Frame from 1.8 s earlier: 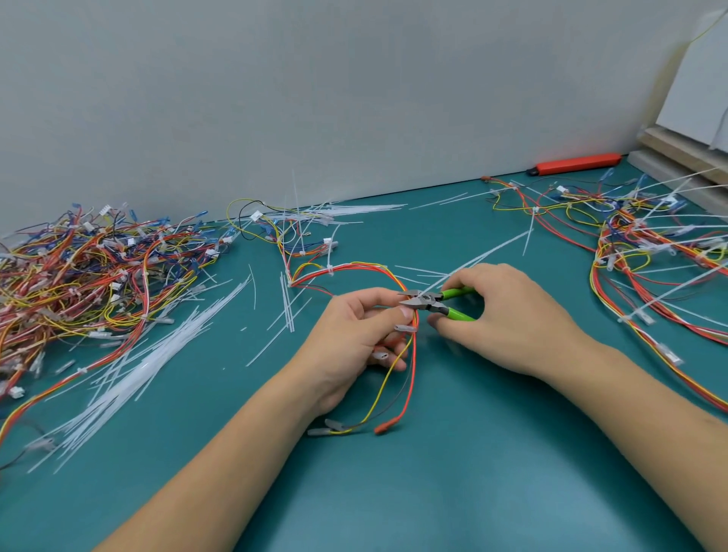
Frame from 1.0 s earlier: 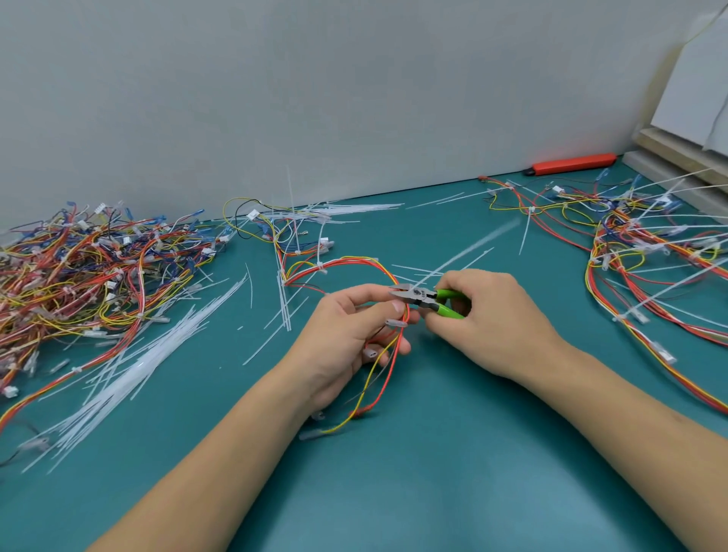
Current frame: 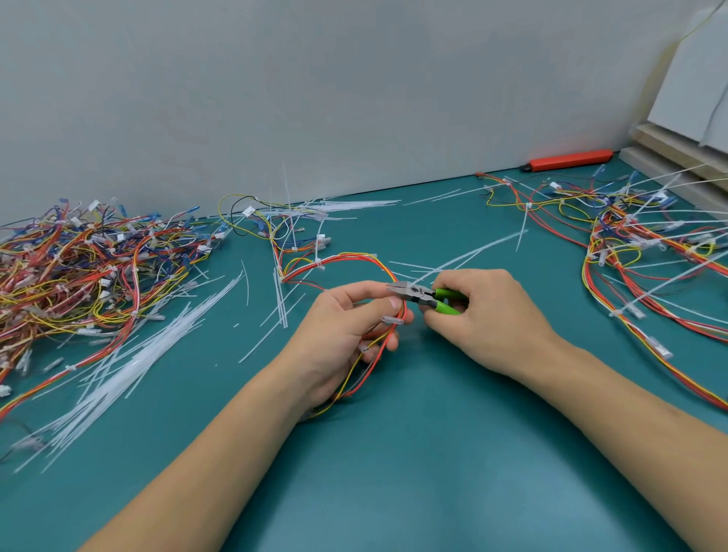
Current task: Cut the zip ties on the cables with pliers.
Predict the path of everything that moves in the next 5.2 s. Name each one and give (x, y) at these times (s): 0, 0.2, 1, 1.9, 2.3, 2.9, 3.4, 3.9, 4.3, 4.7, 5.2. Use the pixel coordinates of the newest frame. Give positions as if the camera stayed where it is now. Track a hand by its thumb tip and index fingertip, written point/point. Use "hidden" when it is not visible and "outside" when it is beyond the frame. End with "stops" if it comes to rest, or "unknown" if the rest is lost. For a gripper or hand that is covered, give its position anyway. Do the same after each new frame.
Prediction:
right hand: (431, 309)/(444, 313) (428, 308)/(420, 294) (430, 307)/(434, 312) (430, 306)/(439, 314) (431, 308)/(421, 306) (432, 309)/(452, 313) (422, 304)/(414, 295) (423, 304)/(458, 312) (421, 303)/(422, 294) (425, 307)/(426, 299) (429, 309)/(440, 311)

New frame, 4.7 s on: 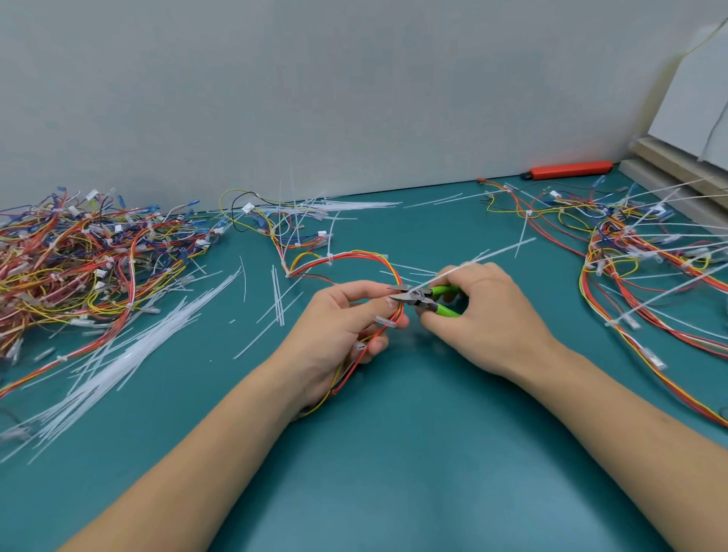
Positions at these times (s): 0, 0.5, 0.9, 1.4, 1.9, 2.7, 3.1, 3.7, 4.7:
right hand: (423, 310)/(425, 301) (427, 312)/(438, 314) (426, 312)/(423, 300) (426, 310)/(433, 312) (428, 311)/(430, 312) (425, 310)/(419, 290) (425, 312)/(432, 307) (432, 314)/(461, 320) (427, 310)/(435, 311)

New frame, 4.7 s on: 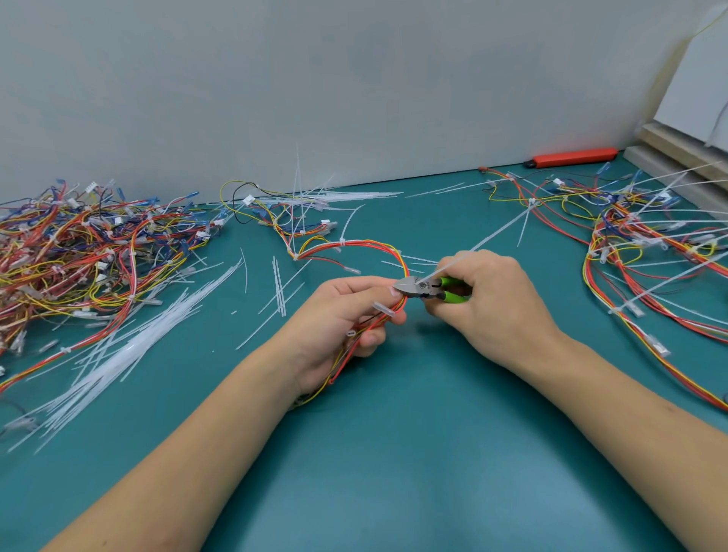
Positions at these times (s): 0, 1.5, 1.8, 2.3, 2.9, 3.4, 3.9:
green-handled cutting pliers: (440, 289) (437, 291) (436, 290) (435, 289) (433, 291) (419, 293) (419, 290)
red and yellow cable bundle with zip ties: (359, 242) (347, 240) (346, 241) (343, 236) (339, 242) (330, 240) (330, 240)
left hand: (400, 294)/(407, 298) (400, 289)/(402, 287) (401, 287)/(404, 284) (403, 285)/(398, 277) (401, 290)/(392, 283) (387, 287)/(378, 280) (392, 284)/(386, 278)
right hand: (429, 299)/(436, 300) (423, 292)/(446, 304) (421, 291)/(452, 303) (418, 295)/(450, 307) (419, 311)/(421, 297) (409, 326)/(428, 288) (413, 347)/(448, 307)

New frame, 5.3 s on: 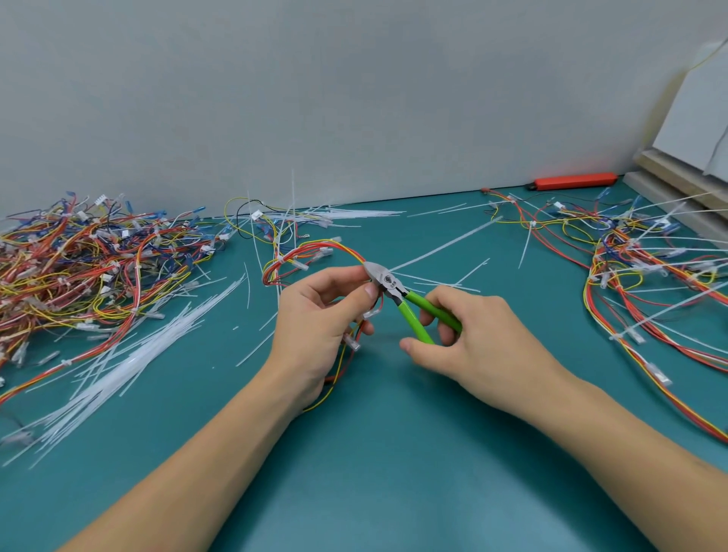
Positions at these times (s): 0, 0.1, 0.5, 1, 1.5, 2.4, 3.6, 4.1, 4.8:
red and yellow cable bundle with zip ties: (320, 244) (320, 243) (321, 243) (322, 243) (324, 244) (327, 245) (327, 247) (327, 249) (337, 250)
left hand: (373, 287)/(375, 278) (373, 288)/(375, 278) (374, 291)/(376, 280) (373, 290)/(377, 280) (378, 291)/(380, 281) (380, 292)/(380, 282) (379, 294)/(378, 284) (380, 294)/(379, 284) (378, 298)/(389, 295)
right hand: (403, 345)/(428, 329) (398, 347)/(423, 328) (399, 350)/(420, 318) (401, 344)/(432, 331) (405, 340)/(418, 288) (406, 336)/(418, 295) (408, 335)/(419, 298) (407, 333)/(420, 304) (422, 334)/(418, 289)

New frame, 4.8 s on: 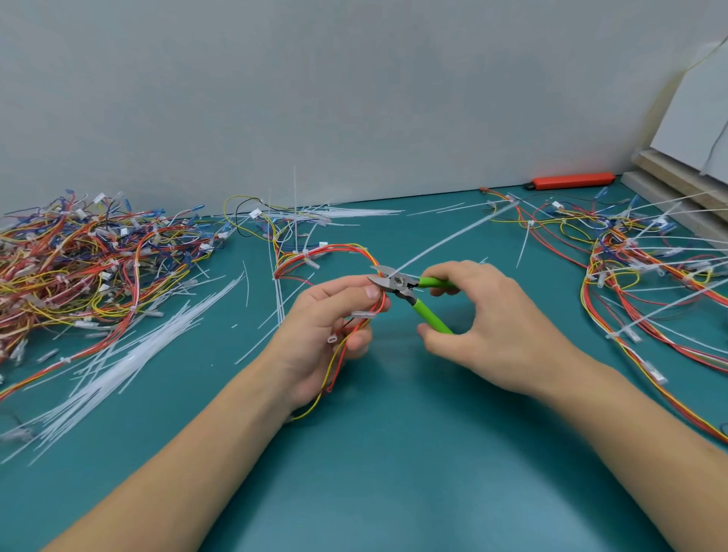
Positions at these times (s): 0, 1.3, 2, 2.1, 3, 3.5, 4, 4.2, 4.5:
left hand: (376, 296)/(388, 293) (392, 308)/(389, 282) (377, 284)/(383, 285) (374, 286)/(384, 285) (376, 286)/(378, 277) (382, 287)/(382, 282) stops
right hand: (420, 332)/(417, 287) (421, 334)/(412, 292) (406, 328)/(413, 285) (409, 327)/(413, 283) (406, 328)/(409, 297) (408, 327)/(433, 314) (406, 325)/(421, 306) (407, 325)/(425, 314) (407, 325)/(432, 321)

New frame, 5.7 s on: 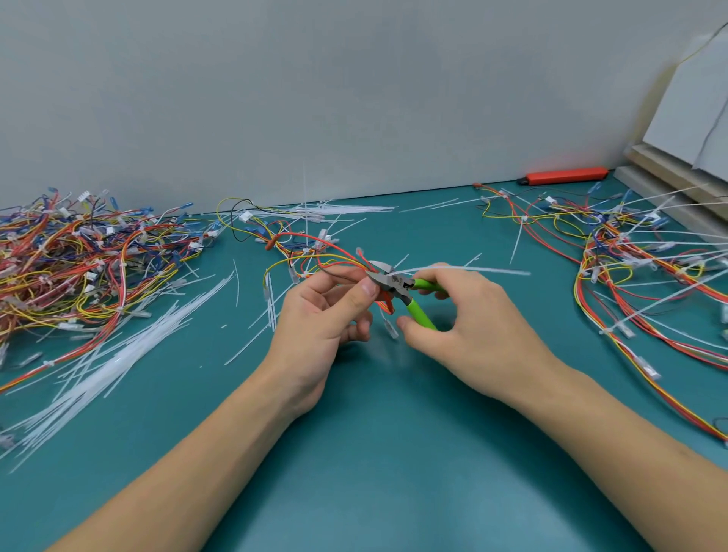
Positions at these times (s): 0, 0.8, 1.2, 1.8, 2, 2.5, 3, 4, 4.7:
red and yellow cable bundle with zip ties: (328, 253) (344, 264) (345, 265) (329, 248) (333, 247) (331, 250) (333, 252) (332, 258) (332, 259)
left hand: (375, 284)/(369, 283) (377, 307)/(387, 292) (383, 292)/(395, 285) (384, 306)/(388, 284) (378, 303)/(390, 285) (374, 301)/(389, 294) (378, 301)/(389, 289) (381, 303)/(396, 295) (384, 305)/(398, 298)
right hand: (399, 321)/(408, 294) (403, 316)/(416, 301) (409, 323)/(398, 296) (403, 328)/(404, 290) (405, 327)/(404, 284) (404, 326)/(416, 313) (404, 324)/(411, 284) (411, 323)/(422, 316) (409, 320)/(409, 301)

